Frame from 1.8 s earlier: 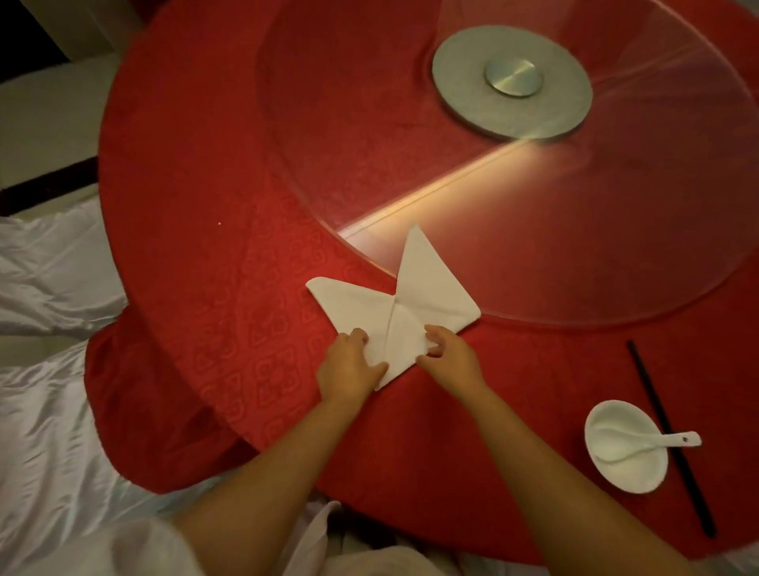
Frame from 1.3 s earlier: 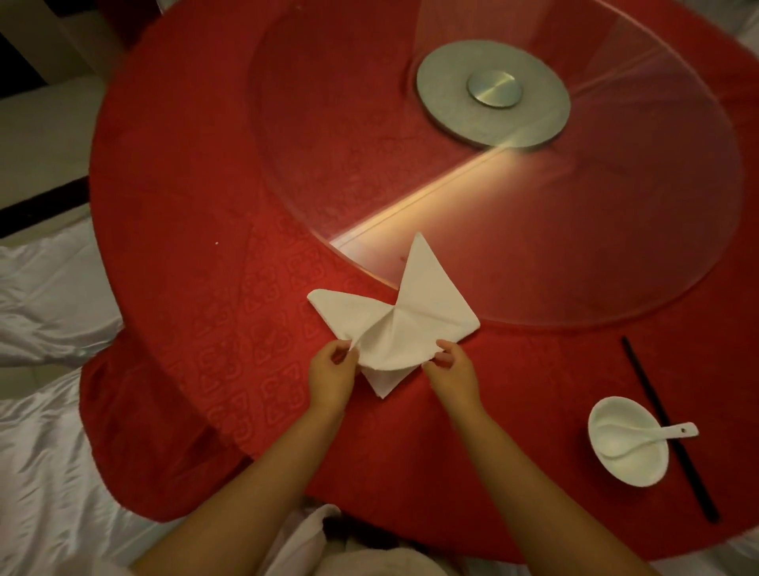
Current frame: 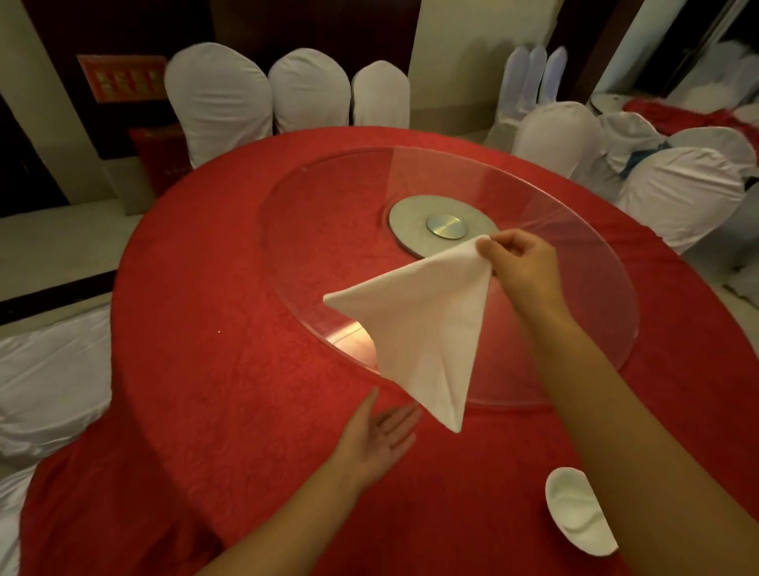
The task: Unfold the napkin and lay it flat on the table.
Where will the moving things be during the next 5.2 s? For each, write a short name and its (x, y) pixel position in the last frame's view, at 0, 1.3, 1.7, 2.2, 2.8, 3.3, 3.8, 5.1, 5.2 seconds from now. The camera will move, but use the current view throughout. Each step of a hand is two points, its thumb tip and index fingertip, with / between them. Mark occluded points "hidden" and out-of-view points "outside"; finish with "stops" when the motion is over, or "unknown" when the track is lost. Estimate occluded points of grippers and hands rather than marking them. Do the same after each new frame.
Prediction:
white cloth napkin: (425, 327) (398, 389) (366, 379) (380, 418) (380, 350) (447, 218) (439, 297) (402, 426) (401, 432)
left hand: (385, 390)/(406, 404) (337, 316)/(342, 322) (348, 288)/(357, 294) (392, 348)/(398, 348) (347, 253)/(353, 253) (375, 66)/(384, 74) (349, 279)/(346, 280) (251, 486)/(257, 487) (242, 505)/(251, 500)
right hand: (478, 240)/(478, 242) (474, 351)/(471, 352) (491, 355)/(512, 314) (431, 306)/(432, 306) (529, 302)/(524, 299) (623, 86)/(614, 97) (562, 323)/(565, 332) outside outside

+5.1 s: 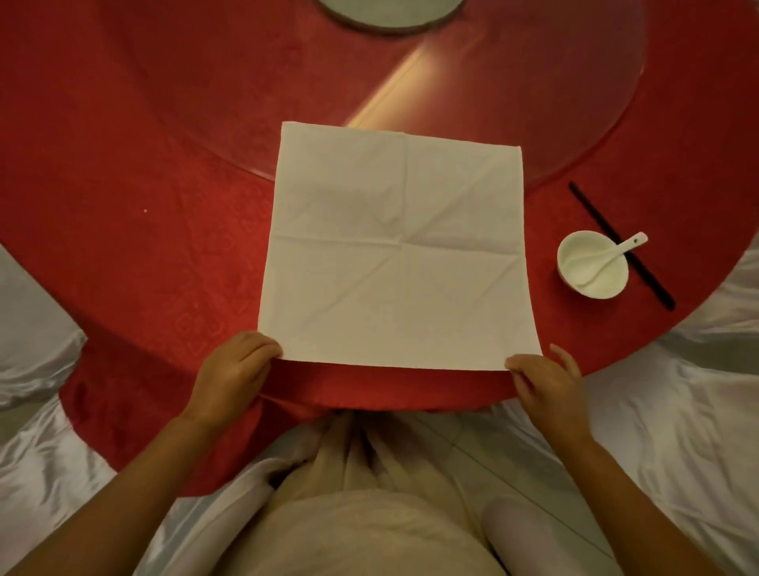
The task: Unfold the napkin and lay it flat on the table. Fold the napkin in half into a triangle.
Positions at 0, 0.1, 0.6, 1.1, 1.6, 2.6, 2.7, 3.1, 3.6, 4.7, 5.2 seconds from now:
white cloth napkin: (401, 246) (401, 253) (394, 274) (394, 274) (394, 274) (394, 274) (394, 274) (394, 274) (394, 274) (394, 274) (405, 269)
left hand: (266, 352)/(273, 349) (265, 369)/(272, 361) (281, 388)/(281, 341) (376, 347)/(369, 307) (369, 283)/(360, 244) (324, 216)/(301, 179) (369, 195)/(357, 155) (360, 183)/(355, 159) (400, 229)/(388, 191) (451, 311)/(445, 272) (470, 305)/(468, 295)
right hand: (518, 373)/(513, 367) (516, 380)/(512, 371) (491, 384)/(489, 356) (436, 351)/(449, 313) (411, 288)/(428, 255) (455, 214)/(478, 181) (415, 201)/(429, 164) (426, 187)/(429, 162) (450, 194)/(462, 158) (528, 387)/(549, 375) (493, 279)/(481, 271)

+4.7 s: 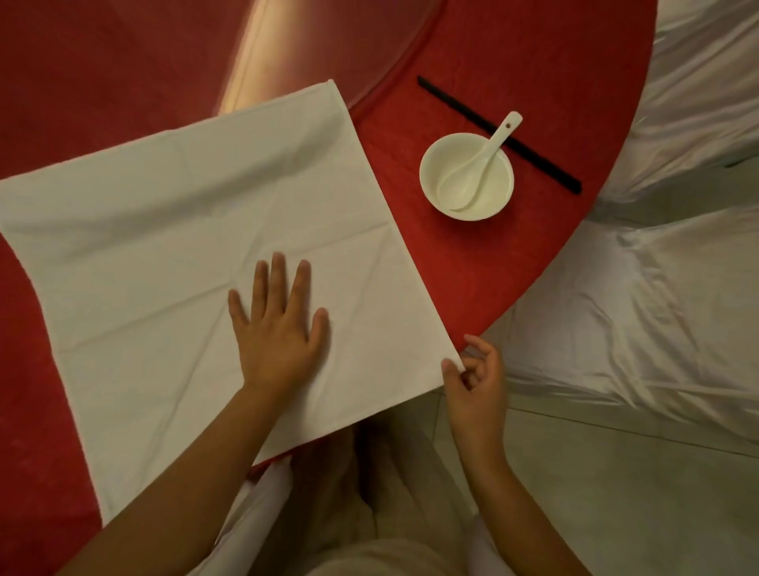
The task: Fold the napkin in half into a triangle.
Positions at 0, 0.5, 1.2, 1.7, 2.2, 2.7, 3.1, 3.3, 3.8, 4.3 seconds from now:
white cloth napkin: (231, 289) (202, 293) (138, 277) (143, 272) (132, 236) (156, 257) (209, 288) (226, 300) (235, 331) (235, 331)
left hand: (321, 305)/(297, 258) (310, 305)/(309, 289) (62, 256)/(52, 247) outside/(15, 244) (123, 231)/(83, 190) (197, 255)/(159, 211) (234, 292)/(228, 242) (250, 327)/(254, 275) (285, 323)/(282, 280) (240, 353)/(227, 308)
right hand: (442, 357)/(462, 332) (322, 260)/(295, 260) (65, 178)/(58, 182) (16, 161)/(17, 172) (176, 129)/(180, 98) (278, 112)/(299, 111) (378, 198)/(381, 194) (423, 267)/(424, 267) (350, 320)/(370, 267) (366, 320)/(377, 274)

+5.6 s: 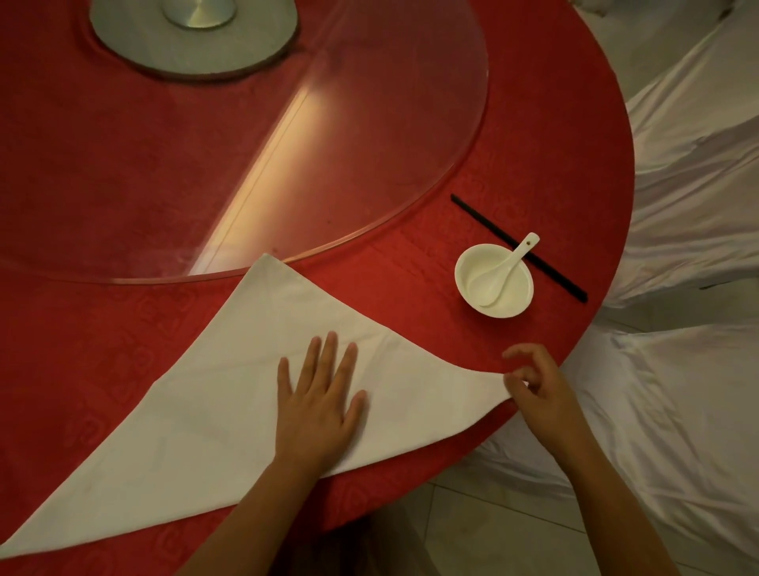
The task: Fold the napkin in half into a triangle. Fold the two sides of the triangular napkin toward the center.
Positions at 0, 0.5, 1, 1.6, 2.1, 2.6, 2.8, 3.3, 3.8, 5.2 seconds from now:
white cloth napkin: (273, 410) (236, 404) (238, 406) (235, 409) (293, 389) (299, 385) (299, 385) (299, 385) (299, 385) (312, 400)
left hand: (362, 386)/(348, 343) (317, 400)/(293, 356) (327, 409)/(316, 361) (332, 411)/(320, 367) (356, 423)/(349, 386) (367, 445)/(365, 396) (368, 460)/(369, 409) (369, 464)/(368, 414) (318, 529)/(350, 467) (112, 447)/(92, 453)
right hand: (504, 374)/(498, 361) (320, 283)/(324, 291) (278, 261)/(279, 260) (380, 334)/(390, 336) (436, 372)/(447, 372) (385, 379)/(392, 334) (384, 381)/(393, 339) (348, 324)/(354, 281) (350, 322)/(353, 280) (352, 367)/(374, 330)

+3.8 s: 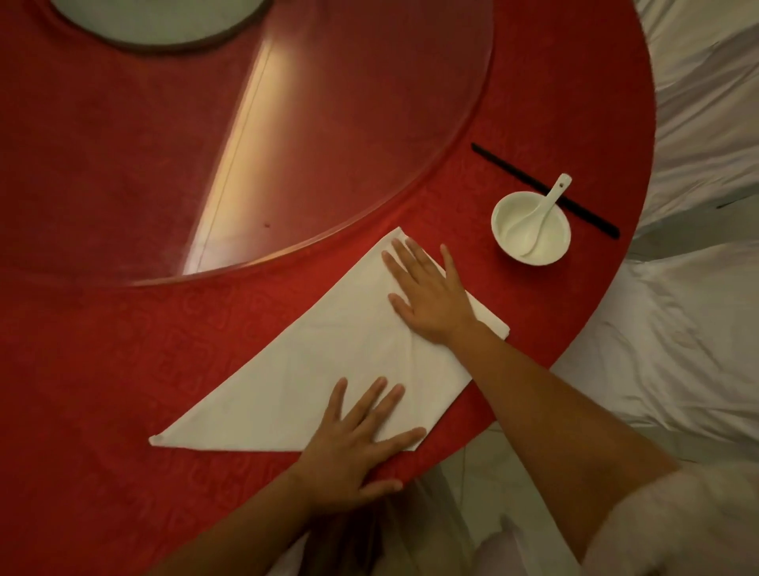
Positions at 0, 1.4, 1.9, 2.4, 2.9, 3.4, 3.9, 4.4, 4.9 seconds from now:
white cloth napkin: (362, 354) (366, 368) (378, 340) (387, 337) (396, 335) stops
left hand: (402, 481)/(418, 423) (192, 438)/(176, 445) (303, 341)/(313, 334) (363, 325)/(376, 330) (370, 370)/(373, 323) (376, 373)/(373, 331) (361, 320)/(346, 276) (388, 489)/(414, 442) (416, 456)/(432, 401)
right hand: (392, 290)/(388, 248) (402, 333)/(416, 294) (402, 333)/(417, 295) (364, 347)/(368, 338) (400, 261)/(395, 258) (397, 243)/(398, 242) (378, 283)/(382, 243) stops

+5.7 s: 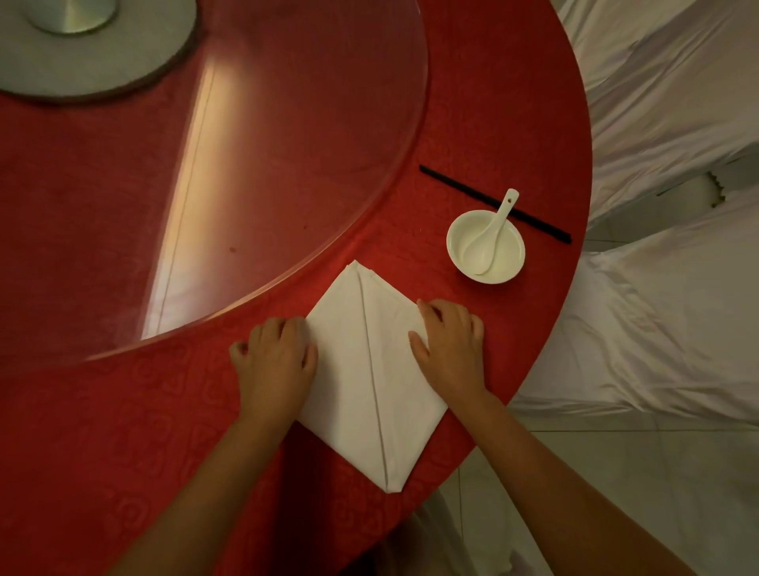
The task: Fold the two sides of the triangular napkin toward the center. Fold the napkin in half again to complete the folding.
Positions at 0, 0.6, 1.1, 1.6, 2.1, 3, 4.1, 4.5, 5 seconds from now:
white cloth napkin: (370, 371) (367, 371) (364, 259) (349, 395) (349, 395) (349, 395) (347, 392) (347, 392) (345, 360)
left hand: (308, 345)/(297, 323) (316, 327)/(318, 332) (269, 285)/(274, 279) (306, 396)/(307, 346) (332, 389)/(320, 341) (309, 373)/(296, 322) (306, 456)/(313, 443) (300, 449)/(317, 439) (299, 398)/(299, 399)
right hand: (414, 334)/(425, 304) (409, 311)/(408, 309) (453, 255)/(449, 253) (402, 395)/(403, 350) (379, 373)/(389, 329) (376, 325)/(381, 281) (385, 454)/(382, 453) (408, 426)/(402, 428) (394, 386)/(398, 393)

